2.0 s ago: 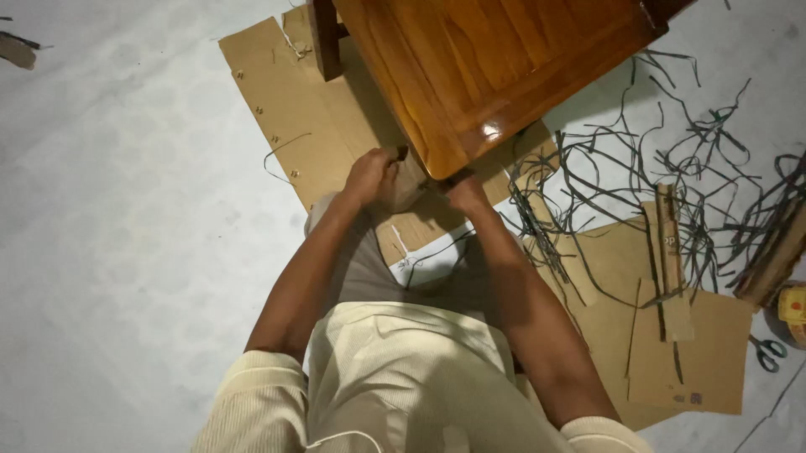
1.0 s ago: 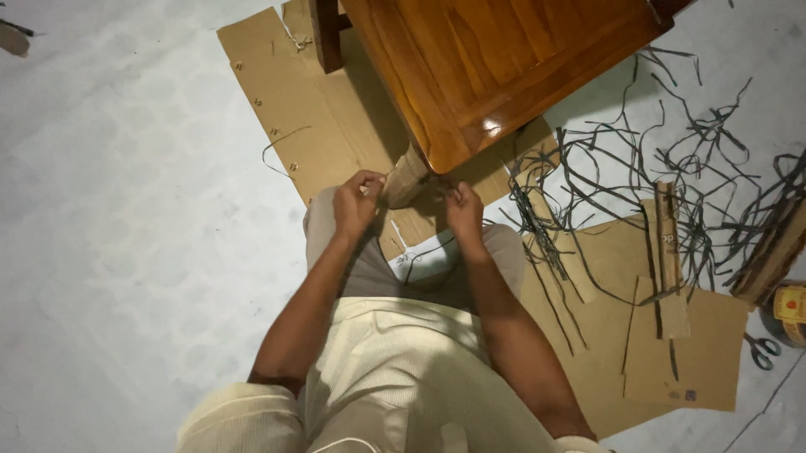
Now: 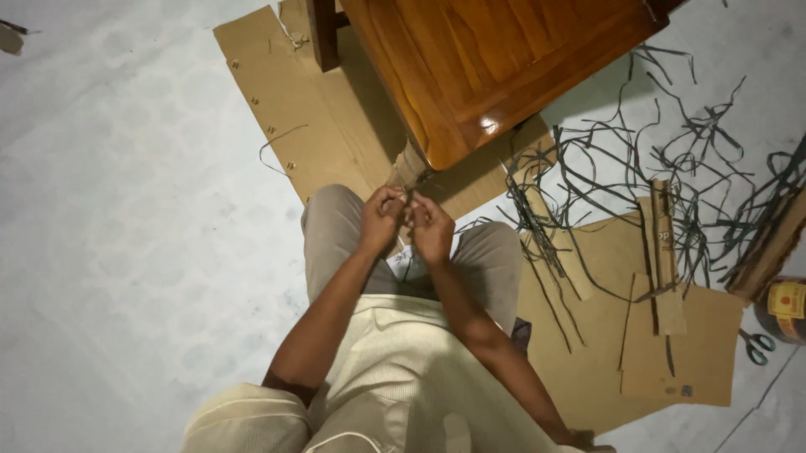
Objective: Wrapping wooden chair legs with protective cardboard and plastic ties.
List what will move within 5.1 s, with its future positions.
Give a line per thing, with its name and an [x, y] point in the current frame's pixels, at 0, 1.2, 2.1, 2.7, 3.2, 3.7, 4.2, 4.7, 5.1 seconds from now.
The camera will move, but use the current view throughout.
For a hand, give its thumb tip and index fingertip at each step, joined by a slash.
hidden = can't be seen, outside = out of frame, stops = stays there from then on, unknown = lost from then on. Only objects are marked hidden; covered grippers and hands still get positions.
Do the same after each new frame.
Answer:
left hand: [404, 200]/[403, 202] [415, 199]/[416, 197] [400, 212]/[403, 204] [397, 215]/[403, 205] [395, 197]/[395, 199] [399, 186]/[401, 189] [392, 187]/[397, 184] [397, 206]/[392, 207] [389, 199]/[389, 199]

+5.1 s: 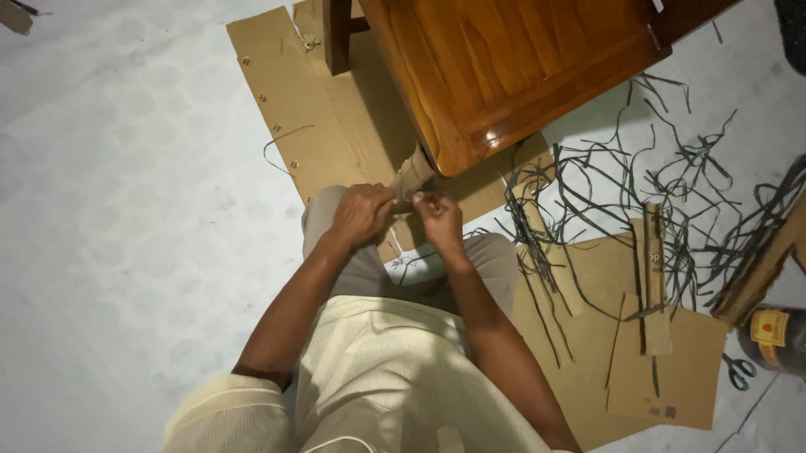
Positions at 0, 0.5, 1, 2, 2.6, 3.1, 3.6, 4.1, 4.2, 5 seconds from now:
left hand: [393, 201]/[392, 201] [391, 182]/[386, 186] [390, 192]/[395, 192] [408, 214]/[411, 210] [395, 213]/[396, 211] [402, 191]/[405, 195] [403, 193]/[403, 192] [400, 204]/[401, 191] [402, 209]/[404, 193] [402, 198]/[401, 195]
right hand: [410, 195]/[419, 205] [419, 200]/[427, 207] [428, 206]/[424, 202] [412, 200]/[417, 201] [411, 209]/[401, 199] [408, 203]/[405, 197] [410, 197]/[412, 199] [410, 205]/[406, 198] [410, 206]/[405, 198] [423, 195]/[424, 201]

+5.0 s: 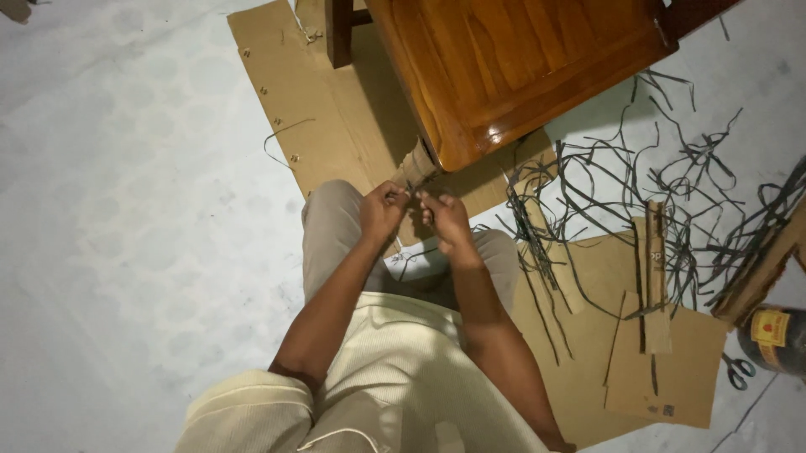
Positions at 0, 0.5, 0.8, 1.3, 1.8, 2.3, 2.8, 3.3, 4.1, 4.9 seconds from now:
black plastic tie strip: [412, 190] [416, 190] [415, 191] [442, 183] stops
black plastic tie strip: [413, 258] [413, 258] [413, 258] [426, 250] [455, 233] [451, 232] [442, 242] [445, 242] [473, 239] [461, 255]
left hand: [405, 197]/[405, 195] [408, 198]/[406, 195] [406, 199]/[402, 196] [416, 236]/[420, 236] [417, 252]/[415, 250] [421, 250]/[416, 248] [412, 254]/[407, 253] [415, 255]/[410, 251] [446, 253]/[449, 248] [428, 200]/[442, 213]
right hand: [426, 196]/[428, 202] [427, 194]/[427, 197] [428, 202]/[426, 199] [464, 211]/[452, 210] [492, 221]/[493, 221] [511, 204]/[516, 200] [496, 212]/[496, 213] [494, 228]/[498, 224] [482, 251]/[489, 251] [481, 278]/[476, 282]

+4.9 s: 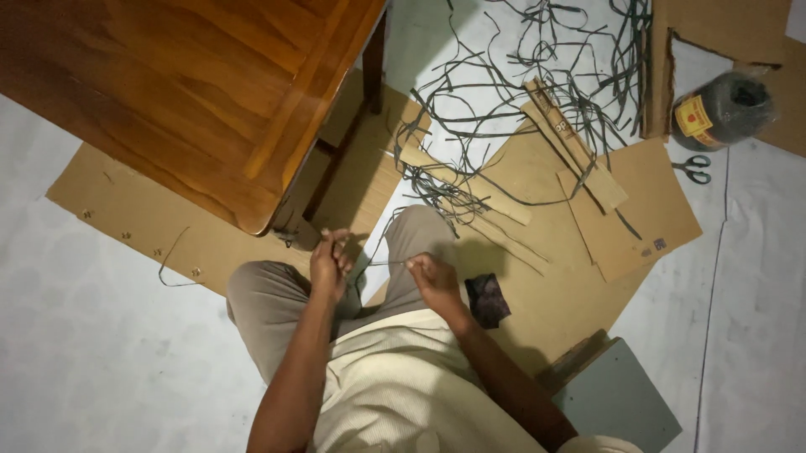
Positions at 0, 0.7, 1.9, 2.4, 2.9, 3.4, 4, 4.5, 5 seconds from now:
black plastic tie strip: [371, 263] [350, 263] [305, 197] [336, 226] [325, 242] stops
left hand: [325, 231]/[346, 232] [314, 246]/[335, 253] [307, 203]/[309, 204] [291, 234]/[298, 235] [315, 239]/[316, 237] [327, 231]/[326, 230] stops
right hand: [408, 264]/[409, 268] [363, 256]/[358, 246] [340, 181]/[340, 185] [376, 210]/[377, 211] [346, 240]/[343, 240] [333, 244]/[333, 246] [356, 233]/[351, 233] [335, 244]/[329, 240] [328, 247]/[329, 234]

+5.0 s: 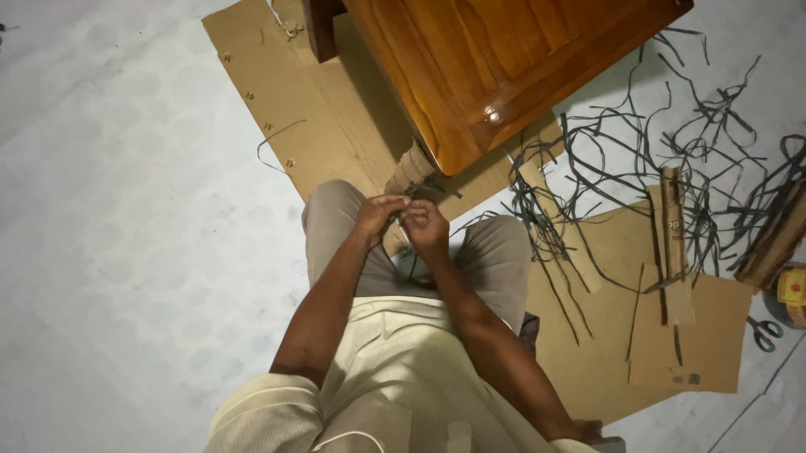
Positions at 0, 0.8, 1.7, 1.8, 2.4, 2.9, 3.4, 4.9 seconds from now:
left hand: [410, 203]/[406, 199] [401, 210]/[400, 198] [400, 190]/[400, 191] [400, 189]/[401, 191] [404, 205]/[403, 192] [396, 203]/[397, 202] [390, 189]/[388, 191] [399, 193]/[399, 195]
right hand: [404, 216]/[411, 205] [410, 208]/[405, 201] [411, 200]/[407, 200] [410, 200]/[410, 199] [409, 205]/[404, 200] [410, 203]/[413, 201] [419, 199]/[427, 211] [405, 197]/[404, 194]

